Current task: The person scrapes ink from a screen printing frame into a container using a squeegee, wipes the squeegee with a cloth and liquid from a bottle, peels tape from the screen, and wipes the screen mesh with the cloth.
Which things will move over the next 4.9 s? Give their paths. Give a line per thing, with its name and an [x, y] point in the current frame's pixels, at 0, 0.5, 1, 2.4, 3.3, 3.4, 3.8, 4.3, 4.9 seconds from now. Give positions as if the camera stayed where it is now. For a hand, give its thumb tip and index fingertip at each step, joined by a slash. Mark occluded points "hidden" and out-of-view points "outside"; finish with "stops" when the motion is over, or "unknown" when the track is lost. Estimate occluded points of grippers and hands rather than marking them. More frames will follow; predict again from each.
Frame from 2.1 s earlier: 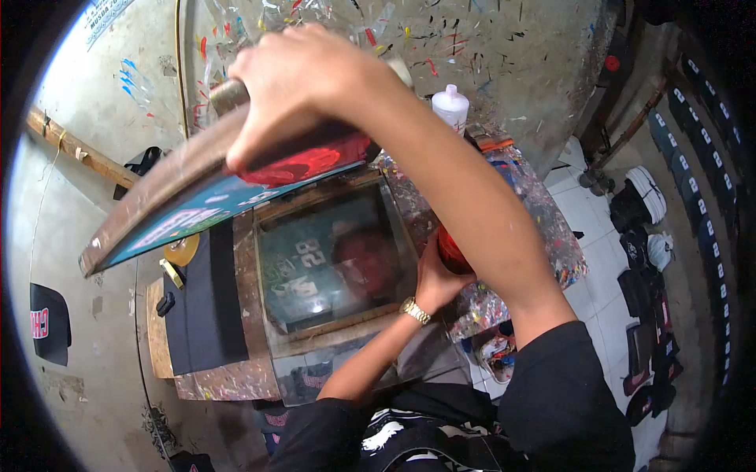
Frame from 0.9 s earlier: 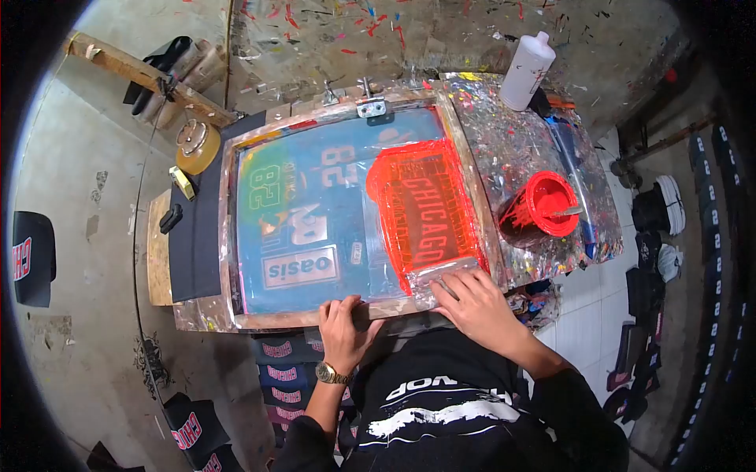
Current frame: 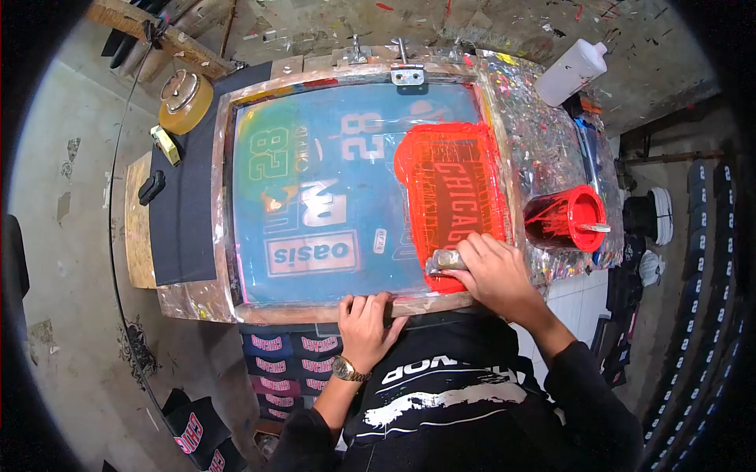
squeegee with orange blade: [461, 262] [473, 267] [473, 254] [472, 249] [607, 228] [628, 200] [620, 201] [621, 174] [621, 172]
left hand: [404, 316]/[387, 296] [407, 316]/[387, 296] [407, 316]/[388, 297] [408, 316]/[392, 302] [443, 288]/[430, 266] [520, 223]/[509, 205] [649, 154]/[644, 170] [629, 120]/[634, 139] [633, 118]/[633, 137]
right hand: [453, 273]/[467, 255] [456, 282]/[472, 254] [452, 273]/[471, 243] [451, 267]/[471, 241] [607, 199]/[594, 203] [635, 168]/[629, 180] [620, 173]/[611, 164] [617, 239]/[617, 234] [614, 237]/[611, 230]

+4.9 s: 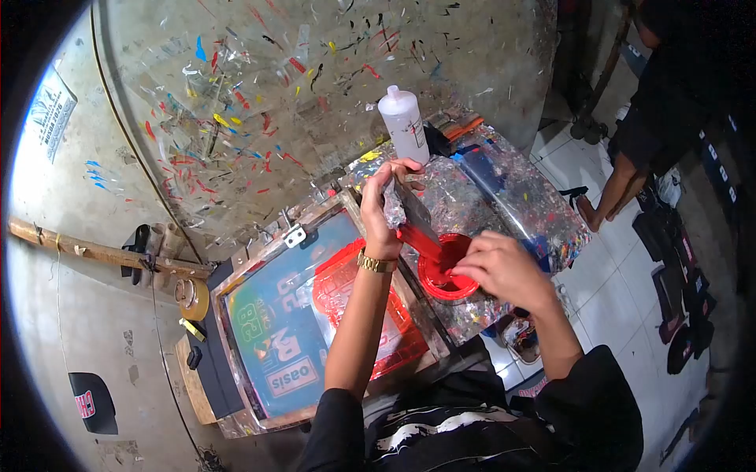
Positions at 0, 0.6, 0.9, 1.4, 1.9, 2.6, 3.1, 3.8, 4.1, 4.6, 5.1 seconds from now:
squeegee with orange blade: [412, 218] [425, 219] [424, 216] [427, 217] [429, 214] [437, 214] [426, 210] [427, 214] [422, 216] [423, 221] [435, 223]
ink-covered spoon: [450, 274] [464, 262] [468, 251] [462, 239] [479, 206] [471, 231] [475, 289] [491, 294] [466, 292] [472, 268] [477, 246]
left hand: [382, 166]/[405, 176] [401, 167]/[425, 176] [412, 167]/[425, 182] [420, 163]/[432, 181] [421, 161]/[433, 179] [433, 160]/[446, 176] [412, 158]/[425, 174] [406, 167]/[424, 181] [388, 165]/[405, 175] [376, 165]/[393, 177] [393, 165]/[405, 173]
right hand: [462, 272]/[462, 265] [479, 246]/[484, 243] [493, 216]/[498, 226] [479, 196]/[488, 214] [516, 144]/[517, 165] [491, 195]/[495, 201] [480, 346]/[498, 329] [501, 333]/[519, 314] [462, 343]/[479, 328] [494, 281]/[501, 281] [524, 214]/[518, 232]

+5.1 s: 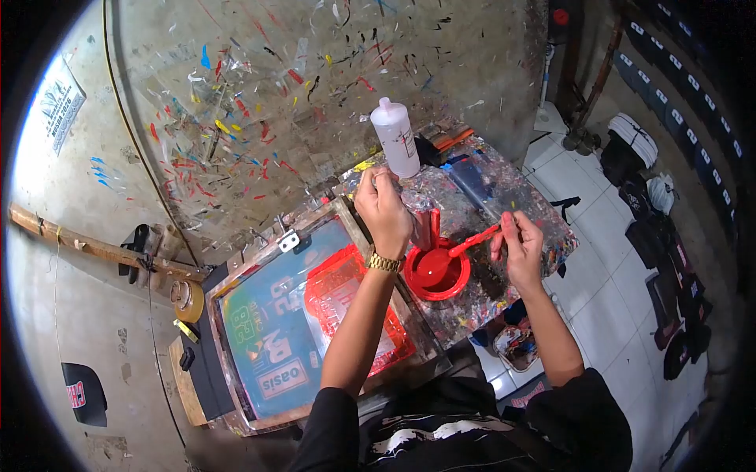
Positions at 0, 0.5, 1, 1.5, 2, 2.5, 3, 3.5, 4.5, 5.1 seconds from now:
squeegee with orange blade: [419, 224] [419, 231] [421, 222] [391, 213] [394, 213] [396, 215] [404, 211] [354, 247] [342, 284] [369, 307]
red ink can: [436, 270] [436, 270] [436, 270] [436, 270] [436, 270] [436, 270] [436, 270] [436, 270] [353, 171] [354, 173]
ink-covered spoon: [461, 248] [477, 208] [464, 238] [466, 244] [465, 240] [463, 239] [454, 210] [353, 154] stops
left hand: [379, 170]/[391, 178] [384, 169]/[396, 182] [377, 165]/[391, 183] [356, 155]/[372, 167] [361, 166]/[374, 176] [367, 167]/[381, 178] [391, 167]/[403, 180] [312, 218]/[317, 218] [326, 306]/[329, 279] [355, 335]/[350, 306]
right hand: [505, 216]/[500, 234] [545, 172]/[533, 192] [510, 196]/[505, 218] [489, 204]/[489, 222] [497, 193]/[497, 216] [496, 191]/[496, 213] [489, 150]/[486, 173] [462, 277]/[469, 218] [352, 200]/[368, 162] [424, 140]/[425, 138]

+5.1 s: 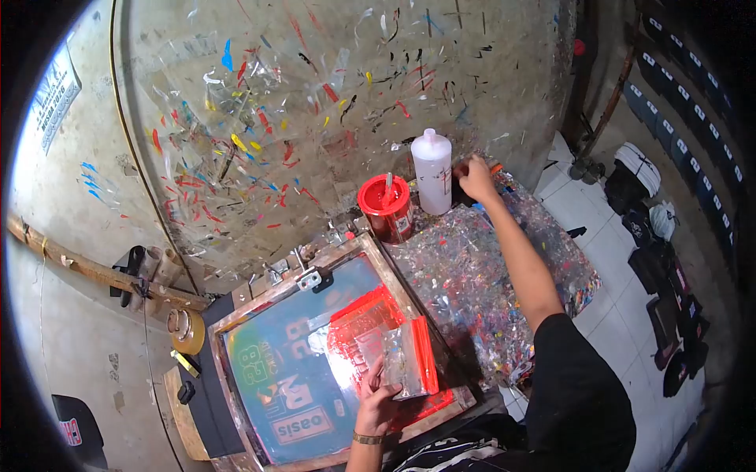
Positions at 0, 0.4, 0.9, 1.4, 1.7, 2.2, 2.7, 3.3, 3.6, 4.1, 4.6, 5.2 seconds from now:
squeegee with orange blade: [409, 359] [417, 358] [419, 358] [422, 351] [431, 349] [433, 335] [431, 325] [410, 312] [368, 310] [420, 321] [436, 334] [440, 337]
navy cloth scrap: [463, 189] [462, 191] [471, 171] [483, 297] [485, 304] [470, 306] [454, 296] [455, 342] [470, 346] [473, 322] stops
left hand: [397, 390]/[386, 356] [403, 387]/[394, 354] [408, 388]/[399, 349] [409, 370]/[408, 345] [414, 345]/[417, 339] [418, 329]/[417, 327] [413, 320]/[416, 321] [388, 314]/[393, 314] [339, 318]/[354, 307] [404, 320]/[430, 304] [413, 329]/[436, 311] [417, 326]/[423, 328]
right hand: [459, 175]/[459, 173] [451, 182]/[453, 173] [470, 147]/[477, 155] [481, 272]/[475, 267] [489, 314]/[479, 302] [469, 299]/[464, 286] [460, 301]/[451, 285] [462, 347]/[450, 333] [471, 338]/[458, 324] [486, 318]/[472, 301] [486, 321]/[479, 305] [484, 304]/[464, 309]

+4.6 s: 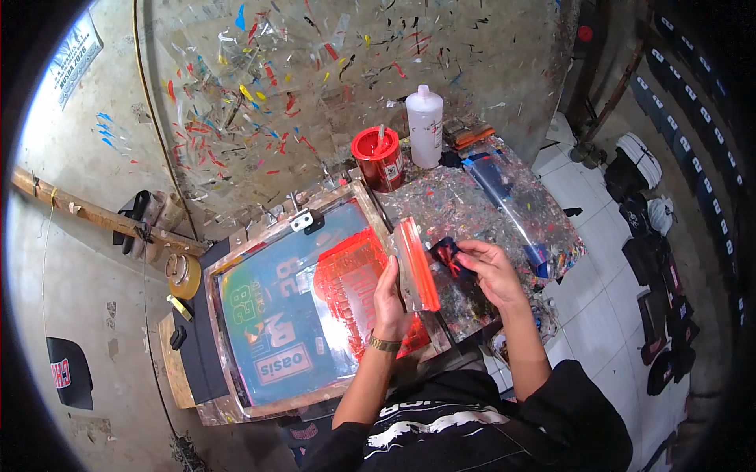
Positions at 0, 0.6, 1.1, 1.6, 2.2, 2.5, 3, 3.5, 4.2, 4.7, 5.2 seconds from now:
squeegee with orange blade: [412, 267] [414, 268] [404, 262] [412, 272] [417, 278] [419, 278] [420, 267] [410, 257] [411, 305] [416, 320] [393, 316]
navy cloth scrap: [448, 256] [442, 238] [462, 268] [437, 233] [432, 236] [437, 238] [433, 255] [436, 302] [536, 336] hidden hidden
left hand: [390, 259]/[414, 246] [392, 253]/[399, 258] [381, 246]/[392, 246] [406, 262]/[431, 277] [410, 261]/[433, 277] [414, 263]/[431, 279] [408, 254]/[427, 268] [389, 241]/[411, 245] [382, 293]/[387, 291] [392, 303]/[401, 304] [385, 317]/[411, 324]
right hand: [460, 258]/[455, 243] [453, 231]/[434, 233] [473, 263]/[456, 261] [444, 232]/[438, 211] [446, 239]/[433, 227] [450, 241]/[437, 229] [446, 256]/[433, 247] [453, 303]/[438, 294] [544, 344]/[551, 335] [558, 283]/[561, 276] [572, 282]/[574, 278]

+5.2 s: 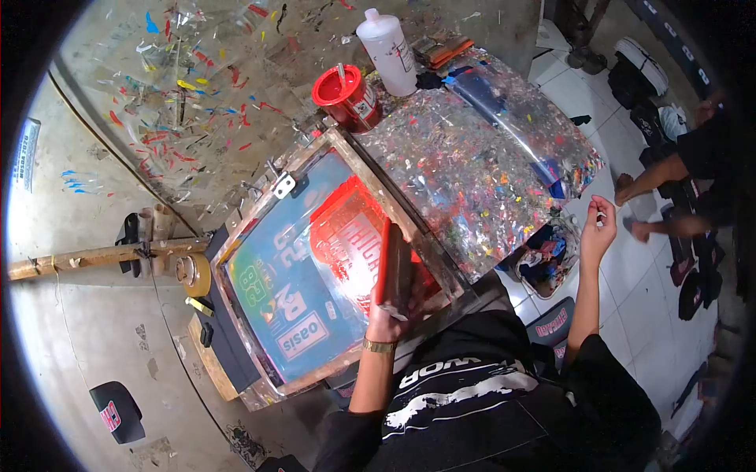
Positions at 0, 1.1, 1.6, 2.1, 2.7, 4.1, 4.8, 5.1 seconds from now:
squeegee with orange blade: [393, 269] [424, 271] stops
black cloth scrap: [429, 80] [434, 57] [455, 68] [458, 99] [404, 162] [415, 161] [442, 135] [455, 64]
white plastic bottle: [387, 53] [387, 53] [387, 46] [377, 93] [348, 206] [329, 190] [359, 158] [402, 97]
left hand: [384, 272]/[416, 273] [414, 83]/[379, 70] [412, 56]/[371, 50] [405, 123]/[352, 91] [346, 246]/[323, 186] [337, 217]/[332, 156] [366, 186]/[360, 127] [412, 130]/[383, 83]
right hand: [593, 202]/[594, 198] [428, 59]/[425, 58] [454, 79]/[444, 64] [475, 103]/[458, 90] [400, 171]/[386, 154] [425, 155]/[406, 151] [453, 131]/[431, 125] [472, 59]/[451, 54]

